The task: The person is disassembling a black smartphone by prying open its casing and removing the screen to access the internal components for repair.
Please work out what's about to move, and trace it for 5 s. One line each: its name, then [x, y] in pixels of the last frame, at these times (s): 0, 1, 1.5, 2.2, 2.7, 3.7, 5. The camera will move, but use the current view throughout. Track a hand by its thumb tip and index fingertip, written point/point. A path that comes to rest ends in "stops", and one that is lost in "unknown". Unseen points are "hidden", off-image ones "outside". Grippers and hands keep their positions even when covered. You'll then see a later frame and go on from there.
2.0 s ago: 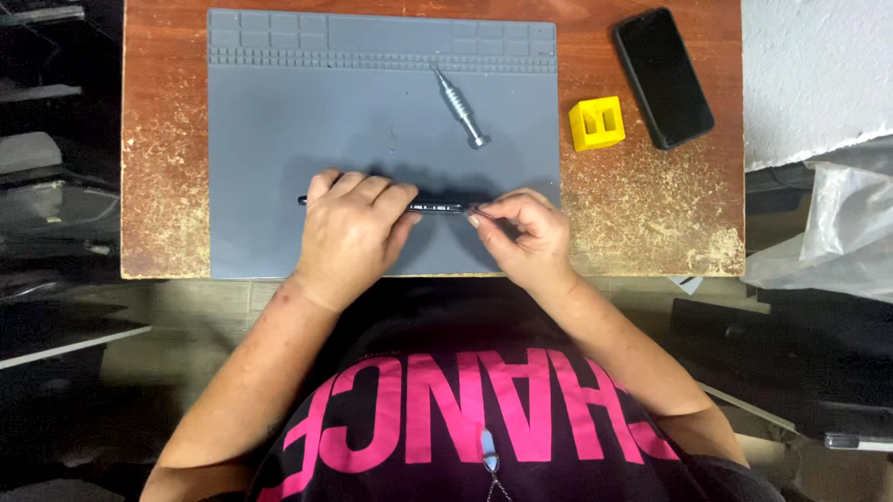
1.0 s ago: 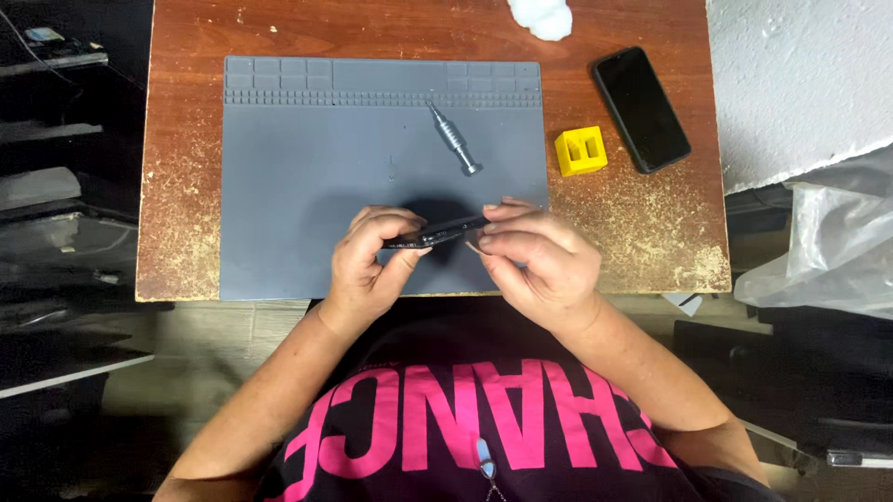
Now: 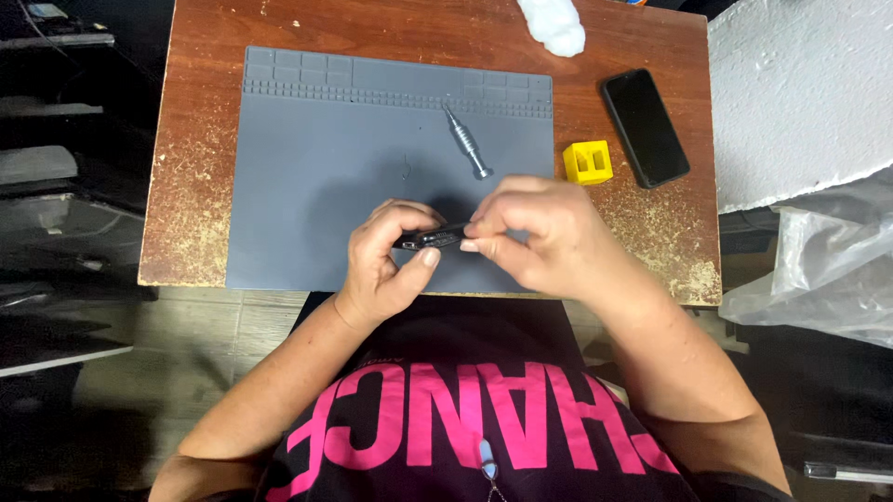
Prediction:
black smartphone with loose casing: [433, 238] [435, 214] [447, 214] [422, 213] [429, 230] [437, 215] [406, 207]
thin metal pry pick: [465, 240] [466, 225] [467, 211] [448, 201] [455, 217] [454, 207] hidden
left hand: [438, 247]/[435, 231] [423, 229]/[422, 223] [445, 245]/[449, 240] [428, 236]/[417, 233] [435, 278]/[440, 211] [430, 213]/[461, 186] [414, 211]/[395, 207]
right hand: [471, 231]/[476, 246] [471, 222]/[473, 222] [471, 204]/[472, 210] [451, 193]/[456, 201] [455, 212]/[463, 217] [465, 209]/[468, 214] [434, 204]/[432, 197]

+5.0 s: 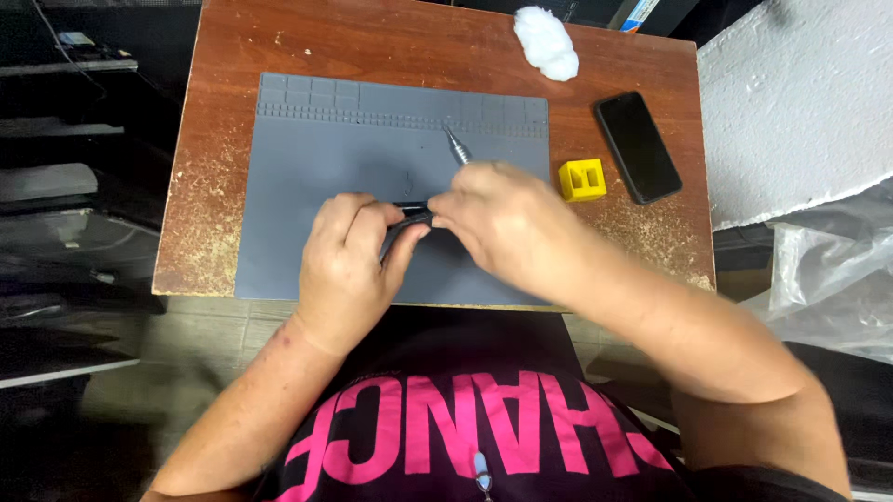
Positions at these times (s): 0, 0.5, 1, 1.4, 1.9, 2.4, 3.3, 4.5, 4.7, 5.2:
black smartphone with loose casing: [407, 218] [420, 229] [428, 227] [434, 224] [433, 223] [432, 222] [422, 218] [419, 218] [419, 213] [429, 226]
thin metal pry pick: hidden [456, 215] [456, 220] [452, 218] [456, 213] [466, 214] hidden [462, 191] hidden hidden
left hand: [415, 221]/[397, 217] [427, 241]/[406, 240] [433, 242]/[414, 243] [445, 244]/[426, 247] [443, 244]/[423, 245] [431, 237]/[417, 233] [427, 234]/[421, 226] [404, 219]/[404, 216] [398, 211]/[400, 210] [445, 247]/[423, 210]
right hand: [434, 215]/[433, 208] [466, 217]/[458, 213] [463, 230]/[458, 229] [452, 217]/[452, 219] [461, 214]/[478, 220] [474, 218]/[473, 216] [466, 201]/[463, 204] [468, 193]/[461, 192] [448, 226]/[446, 213] [437, 221]/[422, 194]

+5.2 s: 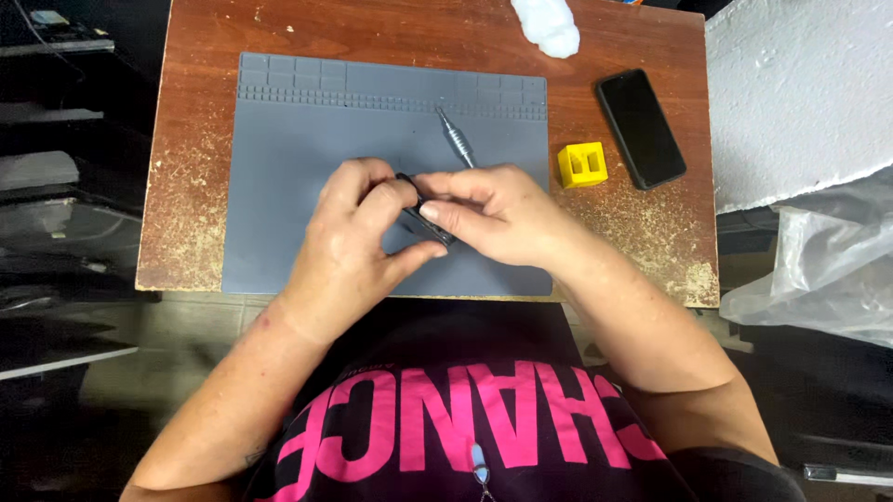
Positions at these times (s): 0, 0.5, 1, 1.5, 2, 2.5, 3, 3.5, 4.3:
black smartphone with loose casing: [421, 216] [419, 229] [419, 206] [389, 194] [391, 185] [418, 172] [467, 216] [482, 228] [480, 233]
left hand: [439, 238]/[414, 200] [450, 235]/[431, 213] [452, 242]/[417, 222] [407, 220]/[388, 196] [402, 208]/[387, 177] [418, 178]/[397, 143] [398, 226]/[407, 209] [411, 228]/[423, 220] [425, 242]/[431, 224]
right hand: [430, 210]/[414, 182] [444, 215]/[407, 163] [443, 222]/[406, 172] [415, 232]/[390, 201] [419, 206]/[390, 187] [461, 198]/[438, 159] [527, 225]/[543, 212] [529, 240]/[554, 224] [510, 242]/[526, 228]

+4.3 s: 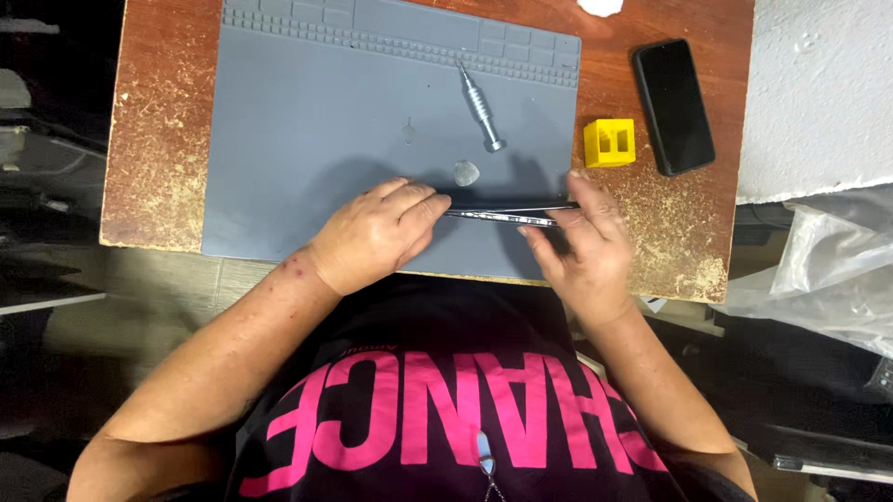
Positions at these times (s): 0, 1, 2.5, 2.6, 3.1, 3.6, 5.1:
black smartphone with loose casing: [495, 213] [477, 197] [456, 238] [454, 239] [459, 198] [419, 166] [403, 172]
left hand: [435, 219]/[442, 200] [444, 193]/[454, 190] [425, 221]/[435, 216] [423, 221]/[434, 219] [422, 219]/[384, 162] [455, 190]/[367, 117] [437, 181]/[331, 94]
right hand: [525, 225]/[545, 212] [487, 213]/[511, 203] [477, 250]/[483, 244] [477, 250]/[481, 244] [481, 221]/[500, 209] [469, 231]/[458, 196] [489, 176]/[483, 165]

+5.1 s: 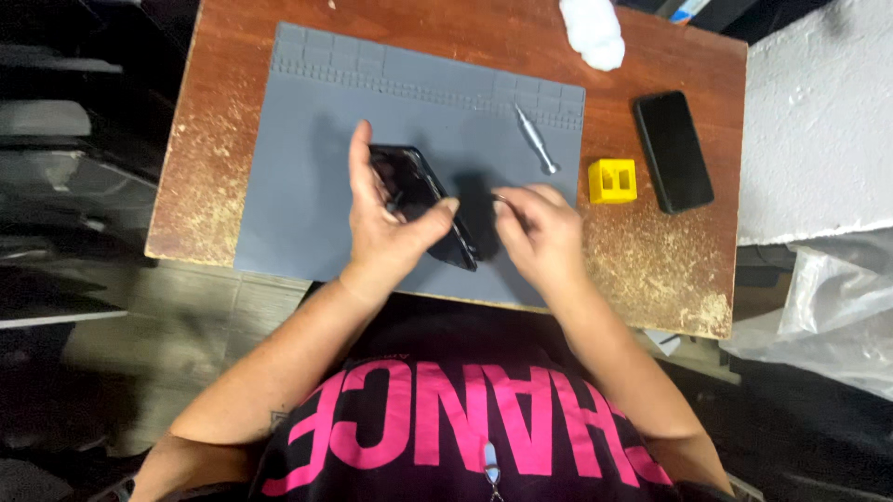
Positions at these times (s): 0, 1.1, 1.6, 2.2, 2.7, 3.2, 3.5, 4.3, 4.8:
black smartphone with loose casing: [421, 199] [432, 198] [438, 197] [439, 197] [449, 206] [453, 224] [446, 220] [465, 222] [471, 228]
left hand: [452, 209]/[363, 130] [471, 214]/[403, 158] [478, 204]/[410, 157] [485, 201]/[409, 163] [497, 217]/[421, 169] [496, 234]/[426, 180] [494, 229]/[425, 188] [484, 221]/[478, 208] [488, 236]/[483, 210]
right hand: [500, 206]/[494, 196] [467, 208]/[471, 178] [478, 197]/[481, 165] [484, 177]/[477, 151] [501, 186]/[485, 170] [505, 202]/[486, 193] [496, 223]/[495, 207] [502, 215]/[503, 193] [513, 217]/[513, 189]

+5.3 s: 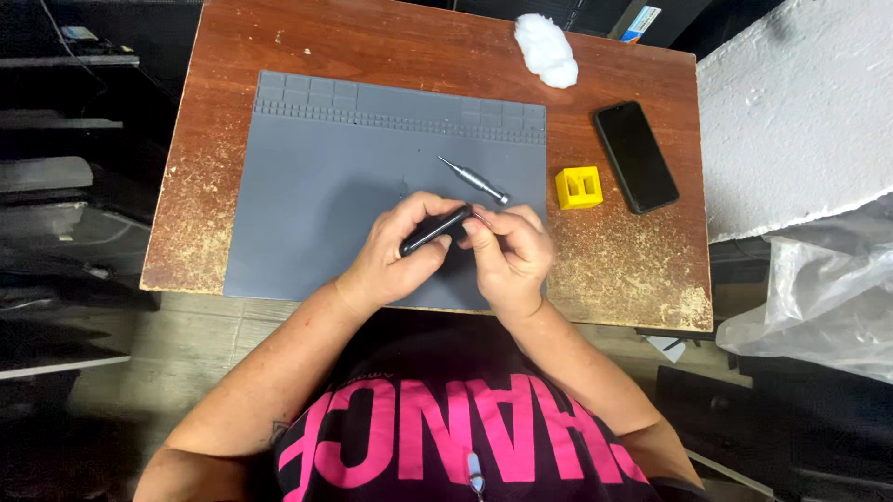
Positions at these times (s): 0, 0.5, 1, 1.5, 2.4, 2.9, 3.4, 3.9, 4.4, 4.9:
black smartphone with loose casing: [435, 230] [428, 235] [436, 223] [446, 199] [432, 198] [401, 193] [394, 190] [401, 198] [415, 201] [429, 212]
thin metal pry pick: hidden hidden hidden [483, 184] [507, 175] [423, 259] [445, 259] [461, 257] stops
left hand: [450, 241]/[461, 208] [455, 248]/[450, 215] [455, 249]/[450, 207] [432, 240]/[449, 214] [426, 208]/[435, 194] [397, 175]/[400, 178] [419, 188]/[409, 189] [449, 211]/[402, 185] [465, 234]/[405, 184] [428, 202]/[414, 188]
right hand: [472, 221]/[477, 209] [460, 218]/[462, 211] [467, 211]/[467, 202] [486, 167]/[485, 164] [499, 179]/[502, 172] [427, 263]/[432, 260] [436, 260]/[446, 258] [452, 264]/[457, 257] stops

